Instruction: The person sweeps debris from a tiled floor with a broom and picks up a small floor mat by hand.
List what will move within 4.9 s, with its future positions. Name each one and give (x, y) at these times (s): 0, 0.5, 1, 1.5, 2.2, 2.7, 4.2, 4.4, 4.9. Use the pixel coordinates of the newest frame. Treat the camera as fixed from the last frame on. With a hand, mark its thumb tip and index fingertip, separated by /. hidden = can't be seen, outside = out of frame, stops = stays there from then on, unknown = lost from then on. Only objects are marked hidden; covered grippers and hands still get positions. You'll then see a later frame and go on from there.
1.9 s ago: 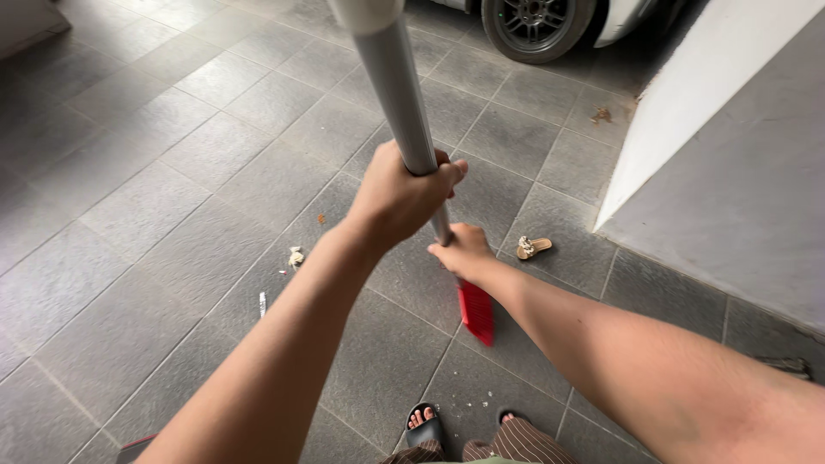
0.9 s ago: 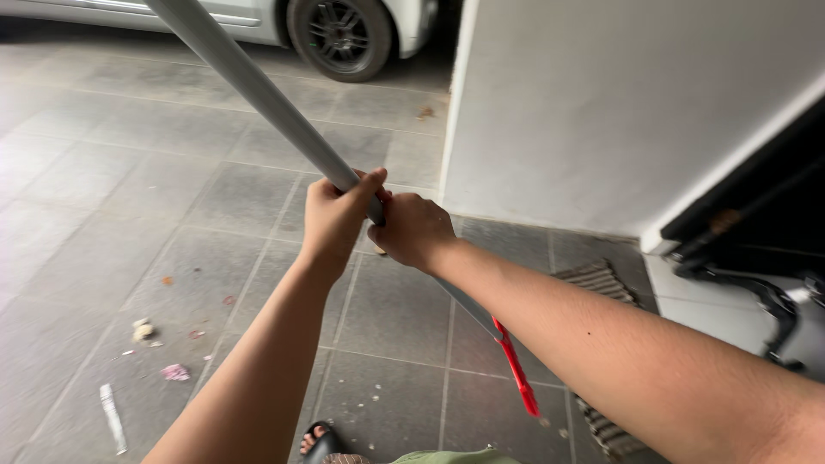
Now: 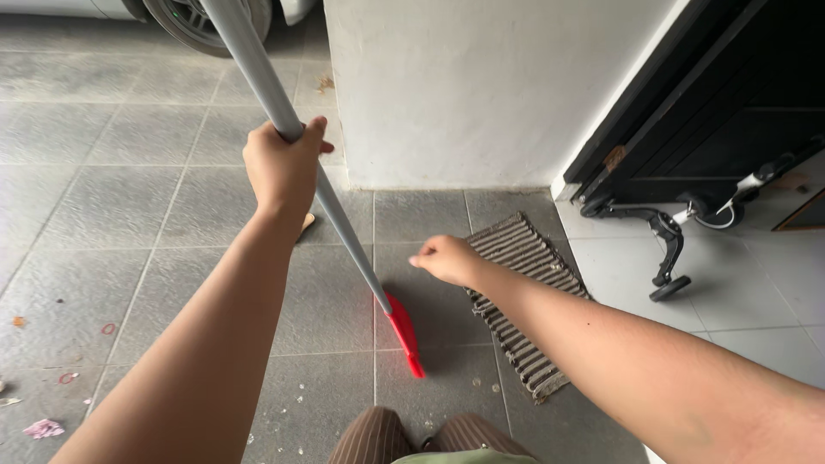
red broom with grey handle: (325, 196) (385, 243) (406, 265) (407, 273) (417, 278) (421, 282) (439, 279) (437, 282) (461, 263)
brown striped floor mat: (528, 290) (528, 290) (528, 290) (525, 324) (525, 316) (482, 280) (449, 312) (449, 311) (452, 299)
left hand: (327, 127)/(325, 150) (400, 239)/(393, 244) (418, 259)/(414, 262) (413, 254)/(409, 255) (428, 260)/(424, 258) (432, 273)/(431, 265) (418, 264)/(423, 268) (432, 273)/(434, 280) (415, 244)/(418, 249)
right hand: (413, 261)/(424, 262) (486, 328)/(489, 333) (528, 375)/(539, 380) (552, 380)/(555, 387) (553, 360)/(554, 355) (462, 281)/(463, 282) (426, 292)/(423, 286) (425, 294)/(420, 288) (444, 273)/(445, 280)

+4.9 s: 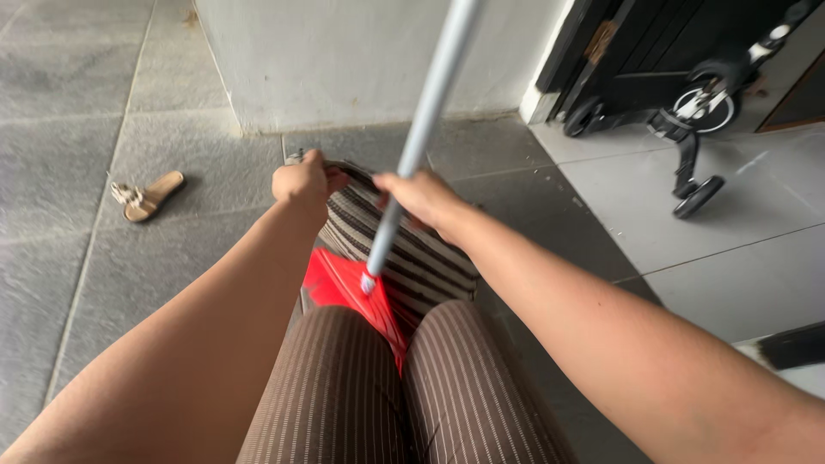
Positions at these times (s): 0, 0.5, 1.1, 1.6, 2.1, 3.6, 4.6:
red broom with grey handle: (411, 162) (587, 87) outside outside (750, 332) (634, 144) hidden
brown striped floor mat: (406, 251) (344, 162) (97, 177) outside outside outside outside
left hand: (322, 152)/(330, 162) outside unknown
right hand: (380, 185)/(386, 206) (627, 38)/(560, 82) outside outside/(507, 7) outside (689, 224)/(706, 330) unknown

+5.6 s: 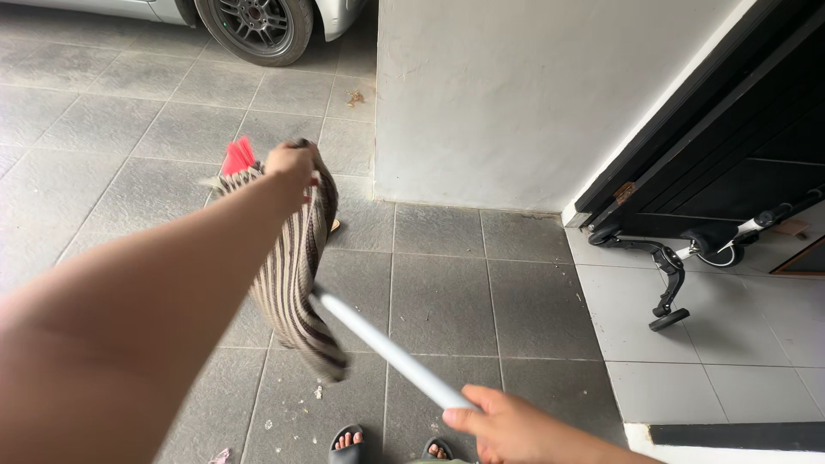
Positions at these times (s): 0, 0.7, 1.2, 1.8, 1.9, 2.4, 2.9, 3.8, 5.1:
red broom with grey handle: (419, 376) (524, 260) (433, 366) (507, 276) (449, 323) (468, 312) (525, 277) (464, 377) outside
brown striped floor mat: (291, 258) (303, 259) (298, 310) (315, 275) (324, 267) (287, 303) (308, 257) (338, 294) (552, 365)
left hand: (312, 152)/(314, 151) (239, 144)/(241, 145) (278, 181)/(271, 180) (257, 201)/(256, 198) (267, 172)/(269, 176) (227, 177)/(228, 177) (264, 165)/(267, 162) (304, 231)/(298, 236) (525, 269)/(520, 275)
right hand: (448, 410)/(455, 416) (519, 285)/(530, 299) (463, 399)/(473, 414) (506, 310)/(516, 316) (474, 364)/(486, 367) (482, 334)/(486, 346) (522, 303)/(529, 316) (487, 421)/(495, 439) outside

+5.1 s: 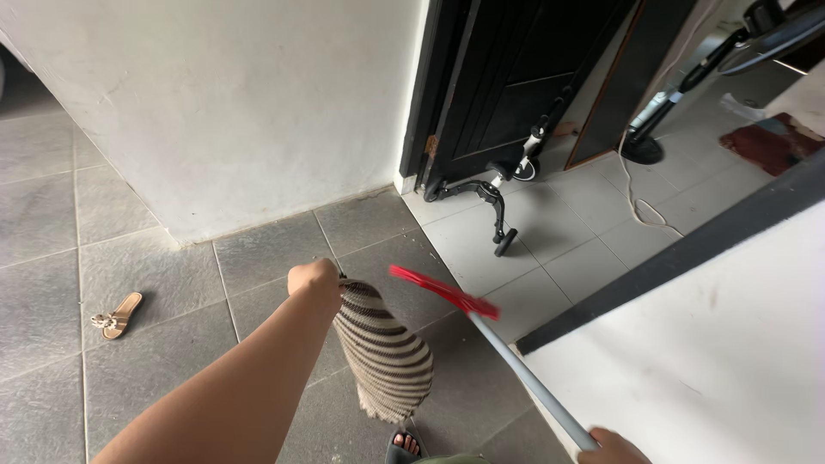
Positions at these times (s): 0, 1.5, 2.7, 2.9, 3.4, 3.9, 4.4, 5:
red broom with grey handle: (541, 393) (530, 236) (525, 183) (564, 197) (515, 258) (391, 285) (445, 179) (464, 163)
brown striped floor mat: (384, 351) (324, 269) (313, 316) (329, 306) (334, 288) (275, 287) (234, 283) (270, 228)
left hand: (324, 269)/(325, 276) (269, 217)/(268, 222) (255, 250)/(253, 258) (268, 250)/(265, 260) (268, 239)/(266, 246) (211, 216)/(201, 215) (168, 201)/(157, 198) (186, 177)/(178, 172)
right hand: (580, 454)/(586, 443) (551, 238)/(548, 237) (537, 184)/(532, 181) (575, 193)/(574, 188) (525, 253)/(530, 259) (399, 280)/(392, 280) (455, 177)/(449, 178) (475, 153)/(481, 158)

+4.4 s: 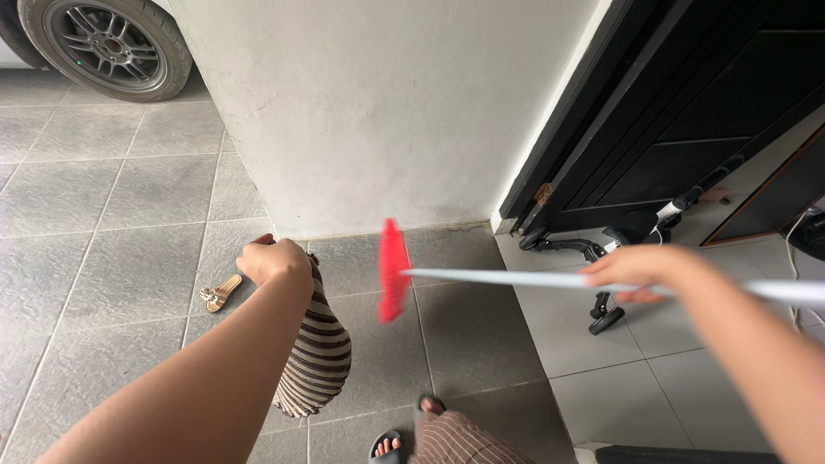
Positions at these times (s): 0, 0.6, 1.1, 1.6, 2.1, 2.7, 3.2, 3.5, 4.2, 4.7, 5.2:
red broom with grey handle: (574, 280) (592, 250) (465, 223) (381, 200) (390, 156) (307, 205) (332, 221) (337, 261) (456, 320) (522, 314) (565, 263)
brown striped floor mat: (320, 348) (368, 300) (348, 277) (306, 292) (304, 296) (306, 284) (295, 321) (339, 335) (453, 394) (481, 377) (498, 299)
left hand: (282, 249)/(272, 242) (303, 224)/(297, 215) (280, 223)/(276, 215) (233, 231)/(229, 226) (214, 240)/(214, 237) (211, 255)/(206, 252) (220, 258)/(219, 262) (277, 295)/(273, 276) (418, 332)/(427, 310) (448, 295)/(456, 284) (496, 241)/(506, 236)
right hand: (589, 285)/(579, 278) (610, 242)/(616, 250) (477, 218)/(477, 227) (390, 195)/(382, 198) (405, 145)/(406, 150) (332, 196)/(327, 199) (356, 229)/(376, 231) (359, 261)/(387, 277) (456, 329)/(478, 347) (543, 331)/(546, 336) (584, 285)/(583, 285)

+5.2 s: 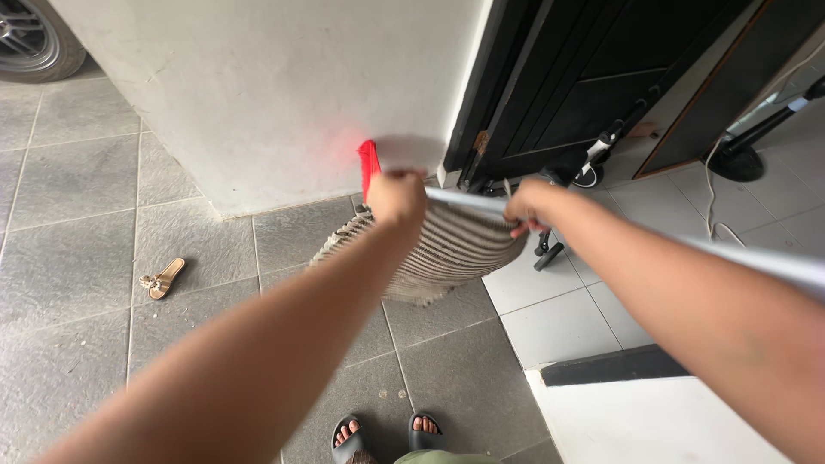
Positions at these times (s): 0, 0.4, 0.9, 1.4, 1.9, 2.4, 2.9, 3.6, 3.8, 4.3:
red broom with grey handle: (492, 205) (512, 295) (535, 243) (525, 213) (475, 221) (391, 256) (457, 212) (336, 304) (256, 361) (62, 310)
brown striped floor mat: (438, 251) (440, 342) (453, 340) stops
left hand: (411, 189)/(421, 183) (414, 434)/(403, 428) (420, 346)/(420, 345) (488, 234)/(463, 198) (451, 255)/(432, 289) (393, 297)/(380, 315) (462, 217)/(453, 229) (330, 323)/(332, 321) (252, 376)/(253, 371) (92, 345)/(91, 343)
right hand: (511, 224)/(512, 223) (543, 322)/(547, 323) (549, 257)/(564, 258) (566, 221)/(554, 203) (472, 150)/(467, 129) outside/(481, 26) outside/(560, 34) (312, 233)/(363, 265) (222, 326)/(260, 347) outside/(23, 254)

